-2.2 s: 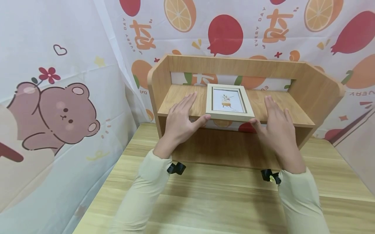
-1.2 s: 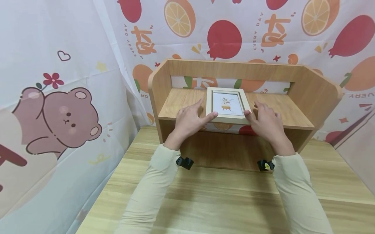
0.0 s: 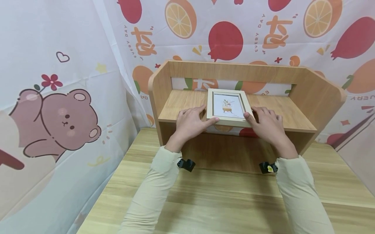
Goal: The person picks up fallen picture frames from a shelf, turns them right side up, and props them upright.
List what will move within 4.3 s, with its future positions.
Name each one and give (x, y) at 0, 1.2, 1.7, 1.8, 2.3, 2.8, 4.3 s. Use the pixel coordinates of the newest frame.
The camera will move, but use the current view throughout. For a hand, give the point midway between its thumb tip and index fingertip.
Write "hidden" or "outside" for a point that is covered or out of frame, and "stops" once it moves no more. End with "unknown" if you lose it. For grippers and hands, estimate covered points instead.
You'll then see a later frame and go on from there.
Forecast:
cream wooden picture frame: (229, 107) (229, 105) (229, 103) (229, 102) (229, 98) (230, 95) (233, 88)
right hand: (238, 110) (239, 111) (238, 109) (238, 109) (239, 106) (240, 105) (245, 103)

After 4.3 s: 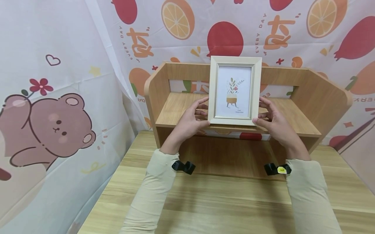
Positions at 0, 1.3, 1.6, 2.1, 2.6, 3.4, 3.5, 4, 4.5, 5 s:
right hand: (246, 107) (248, 107) (249, 107) (250, 108) (250, 108) (250, 108) (250, 108) (250, 108) (255, 100) (265, 77)

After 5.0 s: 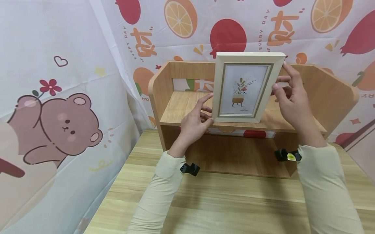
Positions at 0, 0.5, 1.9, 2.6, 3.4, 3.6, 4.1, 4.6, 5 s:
left hand: (204, 107) (204, 107) (208, 110) (213, 111) (212, 112) (212, 112) (212, 111) (213, 112) (216, 112)
right hand: (269, 73) (271, 62) (267, 57) (268, 54) (247, 58) (233, 61) (223, 61) (224, 60) (229, 60)

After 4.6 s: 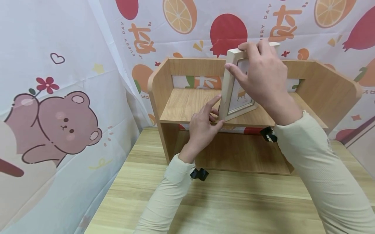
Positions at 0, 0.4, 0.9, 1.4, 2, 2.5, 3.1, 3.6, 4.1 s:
cream wooden picture frame: (245, 83) (245, 83) (246, 83) (248, 84) (252, 83) (254, 81) (255, 81) (254, 81) (249, 81)
left hand: (213, 109) (217, 110) (222, 111) (228, 112) (233, 112) (236, 111) (237, 111) (234, 108) (220, 106)
right hand: (225, 56) (230, 56) (233, 55) (240, 54) (249, 54) (254, 53) (253, 54) (251, 55) (242, 55)

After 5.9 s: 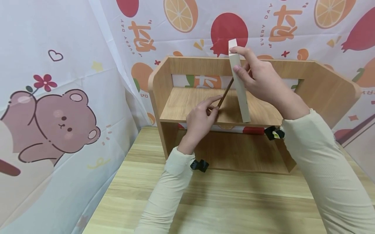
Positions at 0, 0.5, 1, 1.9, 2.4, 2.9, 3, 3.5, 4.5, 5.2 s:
left hand: (211, 102) (211, 101) (209, 100) (206, 98) (206, 99) (214, 107) (216, 110) (217, 109) (212, 105) (208, 105)
right hand: (223, 59) (222, 59) (219, 59) (213, 57) (212, 56) (211, 55) (211, 55) (208, 54) (207, 55) (218, 48)

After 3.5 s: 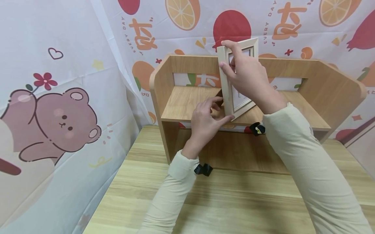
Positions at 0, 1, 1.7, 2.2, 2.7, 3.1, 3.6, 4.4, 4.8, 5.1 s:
left hand: (219, 108) (214, 104) (211, 104) (208, 104) (207, 104) (206, 103) (204, 103) stops
right hand: (211, 52) (210, 52) (221, 45) (233, 45) (245, 46) (253, 44) (255, 45) (259, 46) stops

